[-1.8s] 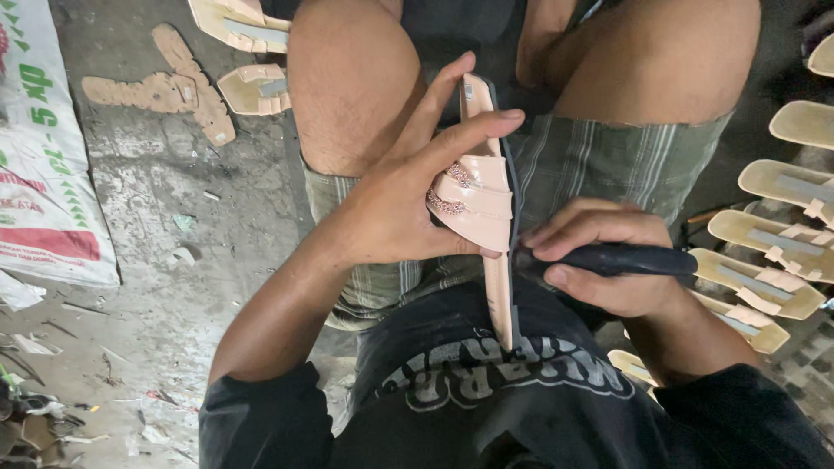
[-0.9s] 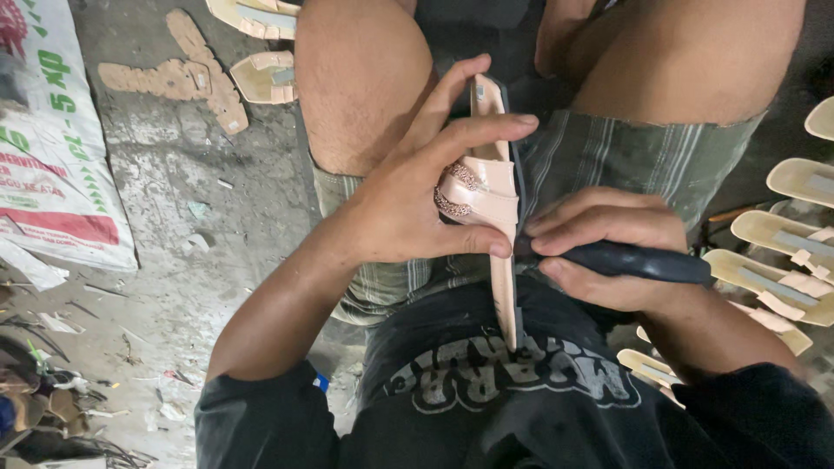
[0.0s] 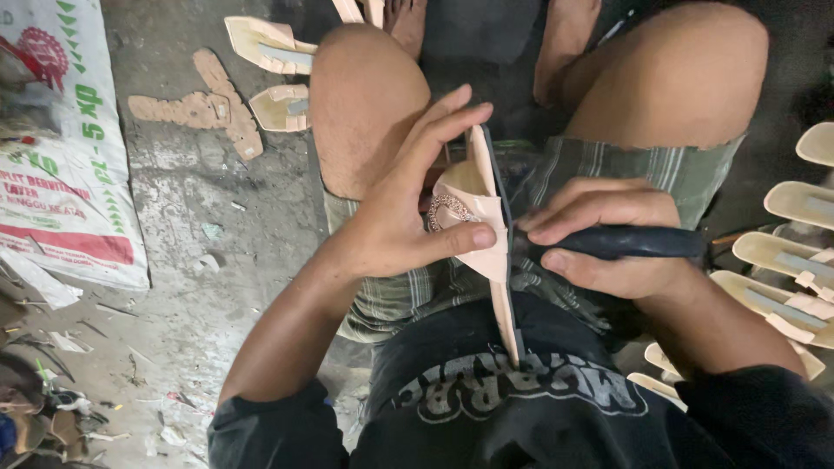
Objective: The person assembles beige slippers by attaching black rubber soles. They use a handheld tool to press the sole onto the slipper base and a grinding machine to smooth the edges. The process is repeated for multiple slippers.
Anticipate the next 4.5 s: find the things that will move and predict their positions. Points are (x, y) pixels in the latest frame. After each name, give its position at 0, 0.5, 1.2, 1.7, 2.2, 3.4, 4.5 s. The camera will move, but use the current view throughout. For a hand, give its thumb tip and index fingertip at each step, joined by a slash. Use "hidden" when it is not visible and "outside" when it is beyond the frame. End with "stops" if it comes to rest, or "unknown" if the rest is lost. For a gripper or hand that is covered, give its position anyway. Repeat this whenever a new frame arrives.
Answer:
beige slipper with horseshoe ornament and black sole: (485, 237) (495, 243) (541, 226) (551, 224) (561, 225) (517, 258) (521, 239)
black-handled hammer: (607, 241) (637, 273) (692, 282) (707, 267) (726, 259) (623, 297) (608, 289)
left hand: (493, 241)/(475, 116) (510, 281)/(503, 148) (552, 281)/(566, 188) (567, 248)/(578, 189) (575, 246)/(588, 209) (525, 298)/(558, 232) (553, 272)/(538, 192)
right hand: (536, 259)/(533, 237) (558, 287)/(555, 264) (603, 295)/(603, 277) (626, 271)/(630, 251) (637, 266)/(638, 247) (565, 305)/(564, 292) (556, 284)/(568, 244)

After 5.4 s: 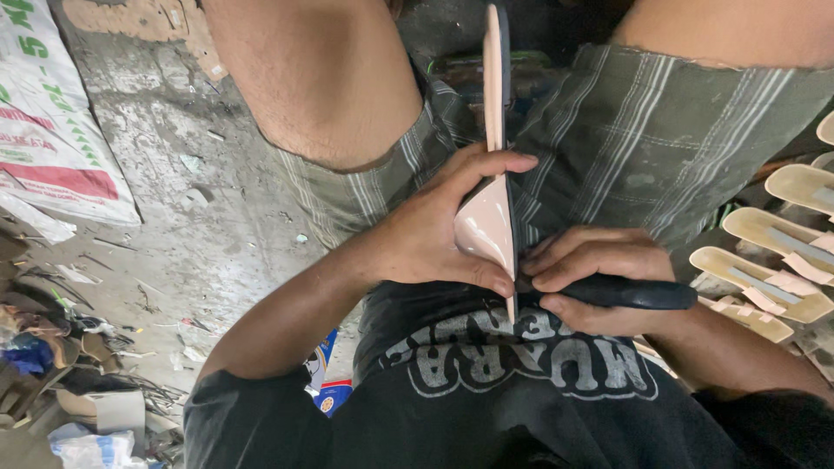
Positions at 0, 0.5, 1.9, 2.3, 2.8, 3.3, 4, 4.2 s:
beige slipper with horseshoe ornament and black sole: (495, 176) (496, 176) (549, 210) (618, 194) (595, 189) (649, 197) (673, 122) (647, 123)
black-handled hammer: (606, 290) (607, 306) (674, 242) (698, 289) (671, 268) (678, 254) (690, 231) (690, 231)
left hand: (508, 298)/(529, 160) (510, 310)/(523, 158) (517, 284)/(565, 185) (556, 267)/(586, 100) (548, 254)/(546, 77) (596, 205)/(687, 129) (544, 112)/(563, 67) (545, 104)/(559, 57)
right hand: (543, 300)/(542, 282) (541, 309)/(546, 298) (576, 289)/(570, 272) (607, 281)/(610, 251) (597, 245)/(607, 223) (779, 183)/(805, 104) (713, 122)/(677, 139) (679, 118)/(649, 160)

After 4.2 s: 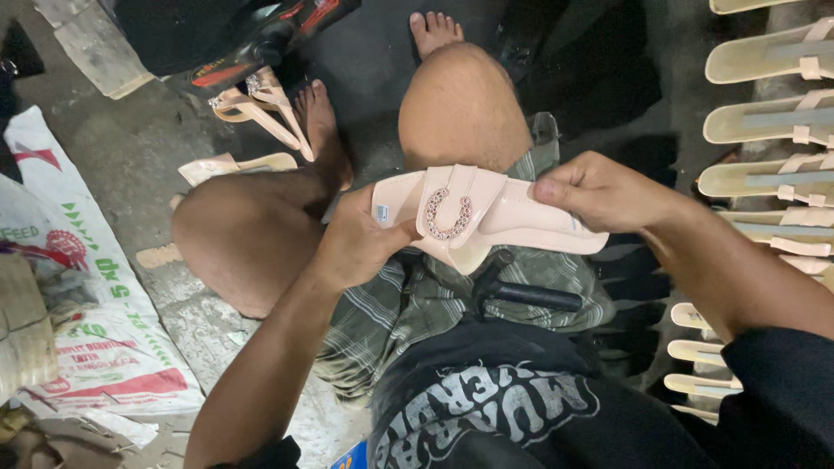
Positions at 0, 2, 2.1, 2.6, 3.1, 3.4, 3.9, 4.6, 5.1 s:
beige slipper with horseshoe ornament and black sole: (485, 214) outside stops
black rubber sole: (215, 23) (215, 23) (215, 23) (215, 23) outside outside outside outside outside
left hand: (425, 222)/(425, 190) (508, 60)/(496, 40) (498, 72)/(492, 42) outside (228, 28)/outside (229, 20)/outside outside outside outside
right hand: (537, 191)/(541, 223) outside outside outside outside outside outside outside outside

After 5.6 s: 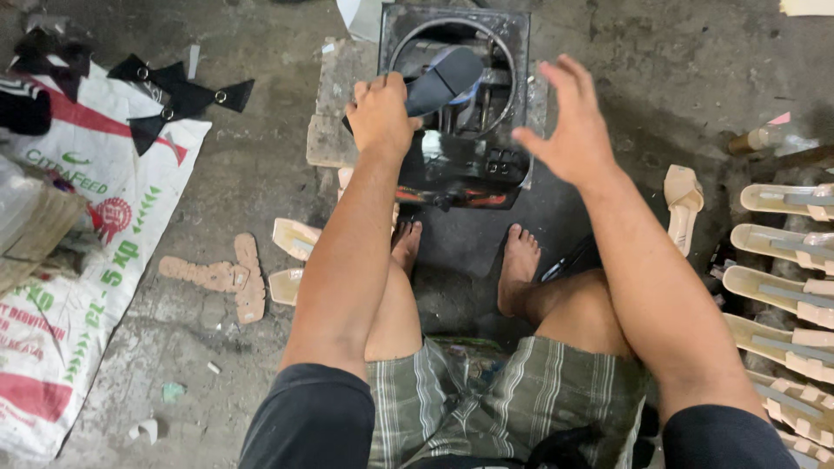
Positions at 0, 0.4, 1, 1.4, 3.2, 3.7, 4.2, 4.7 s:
black rubber sole: (424, 91) (547, 247) hidden hidden (581, 419) stops
beige slipper base with grey strip: (287, 287) (287, 287) (289, 293) (235, 300) (385, 72) (495, 89) (484, 327) (494, 386)
beige slipper base with grey strip: (298, 240) (298, 240) (298, 240) (297, 281) (313, 282) stops
left hand: (422, 123)/(405, 88) (544, 293)/(530, 221) (344, 280)/(325, 273) (274, 309)/(263, 304) (525, 256)/(516, 241) (524, 265)/(518, 248) (442, 273)/(429, 212) (476, 329)/(449, 262)
right hand: (515, 135)/(543, 60) (602, 271)/(594, 240) (705, 380)/(726, 362) (715, 342)/(738, 334) (427, 86)/(431, 62) (538, 109)/(543, 87) (577, 333)/(545, 327) (602, 455)/(613, 418)

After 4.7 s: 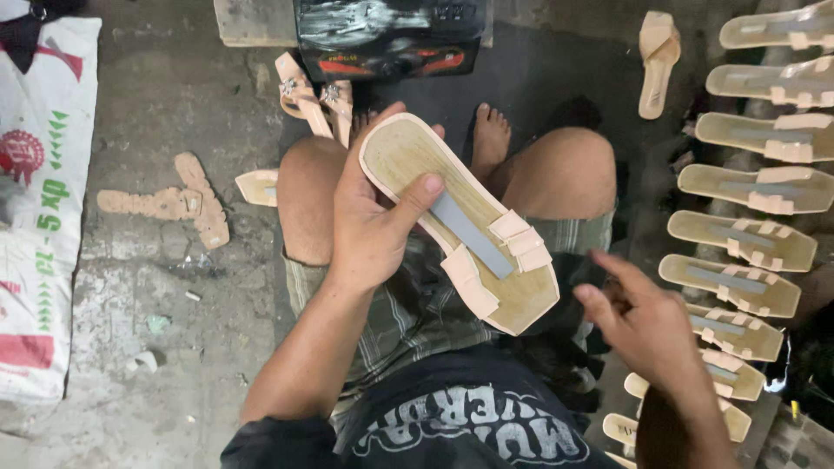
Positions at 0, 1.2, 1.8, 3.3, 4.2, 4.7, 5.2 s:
black rubber sole: (571, 297) (568, 305) (511, 298) (555, 231) (508, 261) (511, 257) (493, 270)
beige slipper base with grey strip: (460, 224) (476, 273) (444, 284) (524, 195) (482, 239) (484, 227) (467, 249)
left hand: (439, 182)/(400, 111) (470, 251)/(465, 198) (391, 264)/(481, 213) (428, 286)/(411, 232) (495, 301)/(483, 278) (495, 271)/(469, 226) (482, 246)/(482, 213)
right hand: (577, 301)/(587, 268) (612, 308)/(607, 276) (534, 273)/(537, 251) (612, 227)/(626, 193) (527, 230)/(539, 195) (529, 233)/(546, 207) (509, 232)/(520, 213)

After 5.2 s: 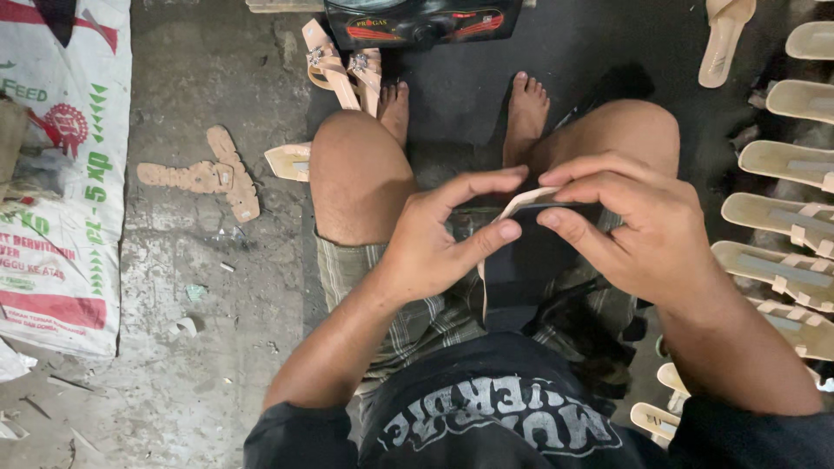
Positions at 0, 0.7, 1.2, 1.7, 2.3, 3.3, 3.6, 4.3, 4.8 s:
black rubber sole: (524, 258) (526, 270) (515, 262) (527, 212) (505, 205) (552, 212) (548, 211) (707, 261) (685, 229)
beige slipper base with grey strip: (495, 234) (533, 224) (519, 196) (522, 238) (501, 230) (552, 226) (547, 228) (689, 299) (749, 227)
left hand: (513, 232)/(514, 195) (505, 243)/(510, 217) (462, 215)/(453, 194) (484, 250)/(470, 204) (551, 242)/(557, 216) (551, 237)/(556, 216) (545, 235)/(545, 215) (655, 279)/(673, 250) (611, 341)/(611, 290)
right hand: (544, 217)/(557, 196) (581, 232)/(591, 219) (580, 245)/(578, 200) (587, 239)/(598, 213) (561, 243)/(575, 223) (621, 239)/(616, 217) (632, 237)/(620, 218) outside (650, 359)/(653, 310)

